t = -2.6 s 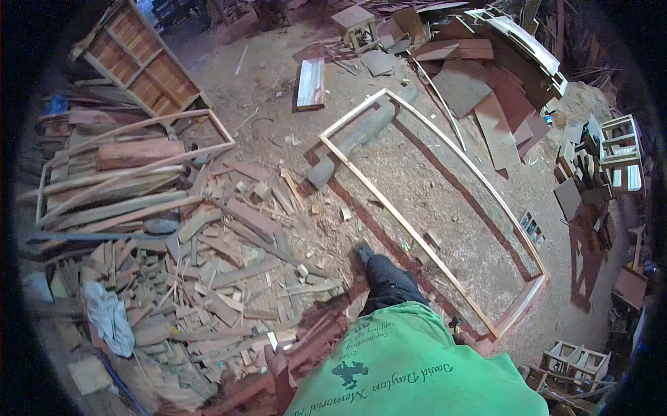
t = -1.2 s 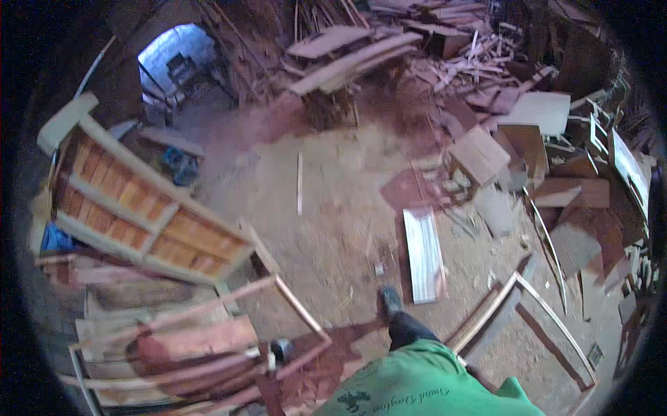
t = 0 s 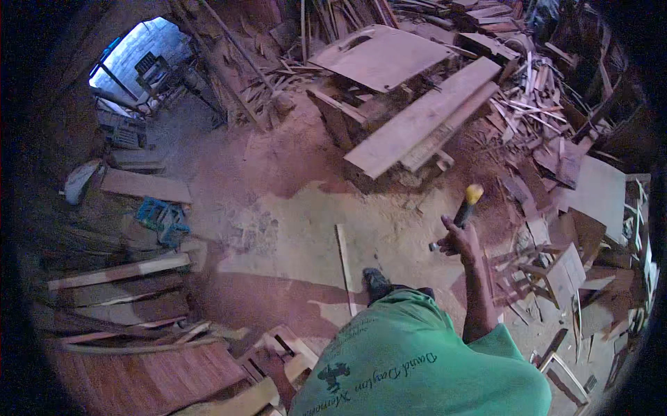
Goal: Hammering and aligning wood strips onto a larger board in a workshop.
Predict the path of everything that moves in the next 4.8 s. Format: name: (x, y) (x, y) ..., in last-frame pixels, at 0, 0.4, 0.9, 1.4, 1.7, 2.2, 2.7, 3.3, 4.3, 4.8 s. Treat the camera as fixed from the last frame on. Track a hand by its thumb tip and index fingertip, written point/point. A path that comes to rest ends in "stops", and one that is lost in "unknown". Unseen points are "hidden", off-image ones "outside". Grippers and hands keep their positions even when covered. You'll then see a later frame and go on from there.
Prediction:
claw hammer with yellow and black handle: (459, 219) (344, 152) (331, 122) (350, 90) (344, 80) (339, 35) (347, 37) (348, 45) (351, 42) (341, 35)
short thin white wood strip: (283, 345) (242, 238) (221, 134) (340, 70) (365, 72) stops
left hand: (278, 350)/(272, 349) (255, 292)/(251, 293) (216, 137)/(213, 136) (333, 74)/(329, 72) (355, 73)/(356, 66) (331, 63)/(338, 59) (342, 53)/(349, 48) stops
right hand: (443, 220)/(445, 229) (331, 149)/(339, 151) (319, 119)/(333, 120) (348, 87)/(360, 81) (342, 76)/(359, 75) (341, 35)/(345, 36) (349, 35)/(349, 37) (347, 42)/(349, 46) (346, 41)/(352, 43) (341, 32)/(344, 35)

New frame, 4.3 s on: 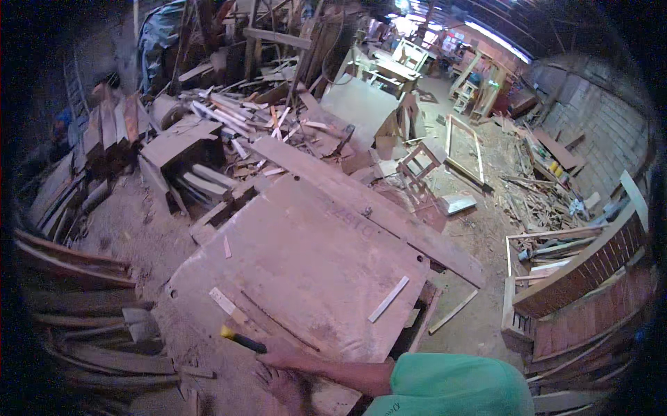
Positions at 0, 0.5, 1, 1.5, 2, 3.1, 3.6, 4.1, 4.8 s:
claw hammer with yellow and black handle: (255, 347) (307, 358) (320, 362) (366, 354) (381, 373) (222, 301) (209, 297) (207, 301) (226, 300)
long wood strip with nails: (242, 320) (242, 320) (256, 327) (245, 321) (241, 334) (254, 333) (249, 327) (248, 331) (246, 371)
left hand: (293, 367)/(274, 357) (286, 363)/(269, 351) (269, 334)/(270, 334) (243, 321)/(254, 322) (249, 343)/(253, 346) (275, 337)/(269, 346) (282, 338)/(269, 349) (274, 339)/(268, 347) (283, 388)/(262, 391)
right hand: (260, 358)/(256, 347) (286, 361)/(287, 355) (301, 359)/(304, 359) (365, 346)/(364, 343) (424, 357)/(407, 362) (239, 315)/(232, 306) (219, 301)/(223, 296) (216, 304)/(221, 297) (236, 311)/(245, 304)

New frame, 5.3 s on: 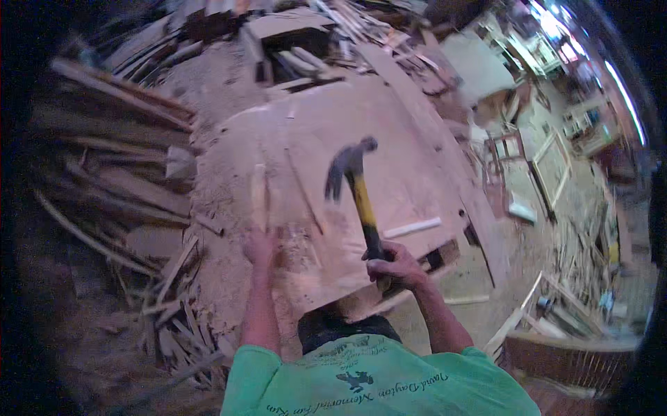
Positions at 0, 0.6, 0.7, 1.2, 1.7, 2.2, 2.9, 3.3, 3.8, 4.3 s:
claw hammer with yellow and black handle: (367, 220) (461, 287) (472, 280) (508, 228) (486, 220) (492, 216) (496, 214) (486, 217) (487, 220) (487, 267)
long wood strip with nails: (261, 213) (407, 201) (437, 208) (439, 209) (437, 208) (438, 208) (436, 208) (435, 208) (430, 205) (410, 191)
left hand: (276, 232)/(256, 232) (409, 221)/(390, 215) (435, 221)/(419, 212) (439, 221)/(428, 208) (434, 219)/(427, 207) (436, 218)/(429, 207) (436, 220)/(428, 208) (435, 221)/(427, 208) (433, 213)/(419, 201) (413, 188)/(412, 189)
right hand: (367, 261)/(367, 257) (458, 276)/(460, 270) (467, 272)/(477, 261) (498, 232)/(512, 217) (480, 221)/(488, 209) (486, 219)/(493, 208) (489, 215)/(500, 202) (482, 216)/(484, 207) (482, 220)/(487, 208) (483, 259)/(490, 247)

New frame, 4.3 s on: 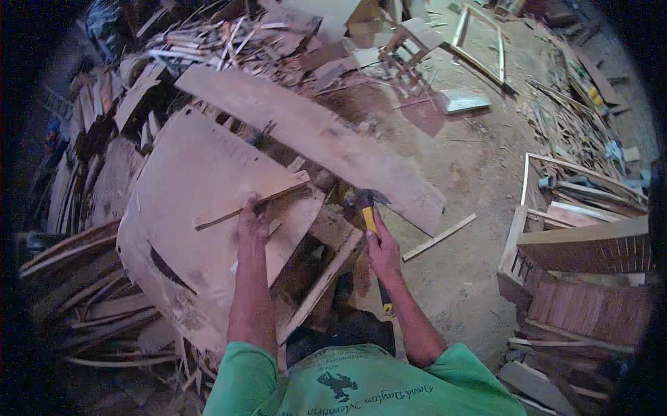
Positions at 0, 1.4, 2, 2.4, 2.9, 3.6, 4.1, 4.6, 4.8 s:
claw hammer with yellow and black handle: (375, 241) (324, 190) (329, 191) (325, 190) (333, 199) (295, 215) stops
short thin white wood strip: (271, 230) (271, 230) (271, 230) (271, 230) (271, 230) (263, 248) (241, 261) (221, 271) (223, 271)
long wood strip with nails: (253, 201) (261, 199) (260, 199) (259, 197) (255, 189) (181, 323) (166, 286) (167, 275) (167, 273)
left hand: (253, 196)/(256, 196) (258, 189)/(263, 191) (263, 188)/(261, 193) (260, 187)/(262, 191) (256, 181)/(255, 186) (176, 323)/(180, 325) (167, 283)/(161, 287) (169, 271)/(154, 272) (172, 270)/(152, 268)
right hand: (368, 231)/(376, 208) (326, 192)/(324, 170) (330, 195)/(333, 167) (329, 192)/(326, 168) (331, 205)/(329, 181) (264, 249)/(252, 238) (236, 266)/(217, 263) (214, 275)/(199, 276) (214, 275)/(199, 276)

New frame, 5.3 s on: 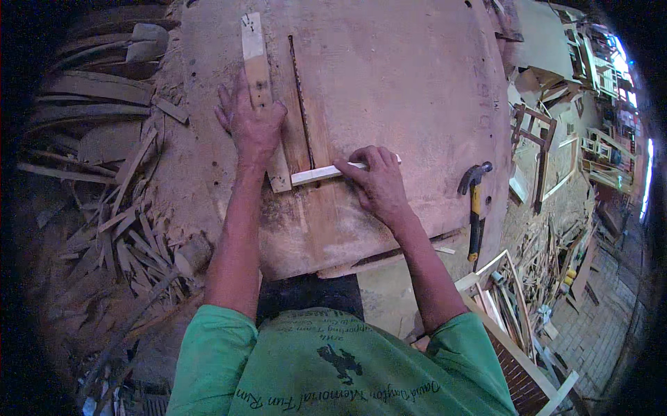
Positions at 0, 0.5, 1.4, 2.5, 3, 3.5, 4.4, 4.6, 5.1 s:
short thin white wood strip: (345, 170) (344, 170) (345, 169) (345, 167) (345, 167) (345, 167) (324, 40) stops
right hand: (360, 180)/(337, 162) (350, 182)/(334, 164) (350, 181)/(334, 164) (351, 183)/(334, 165) (347, 185)/(334, 165) (345, 185)/(334, 164) (335, 64)/(311, 40) (332, 62)/(310, 41) (442, 146)/(472, 138)

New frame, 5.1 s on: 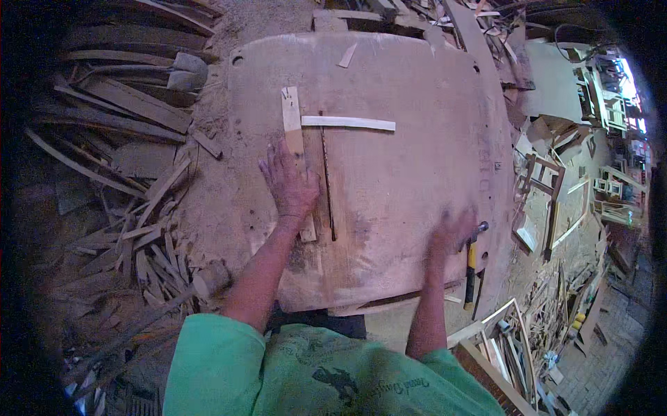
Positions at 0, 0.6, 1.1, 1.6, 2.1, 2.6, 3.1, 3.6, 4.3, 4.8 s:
claw hammer with yellow and black handle: (472, 262) (458, 227) (403, 66) (425, 69) (475, 137) (405, 125) (434, 230) (433, 260) stops
short thin white wood strip: (349, 123) (349, 123) (349, 123) (349, 123) (349, 123) (349, 123) (349, 123) (345, 118) (360, 232) (379, 235)
right hand: (444, 209)/(471, 201) (442, 246)/(457, 231) (372, 110)/(385, 71) (383, 111)/(399, 72) (406, 146)/(396, 143) (371, 154)/(373, 116) (437, 243)/(442, 224) (358, 127)/(354, 108) (377, 239)/(362, 221) (387, 239)/(377, 225)

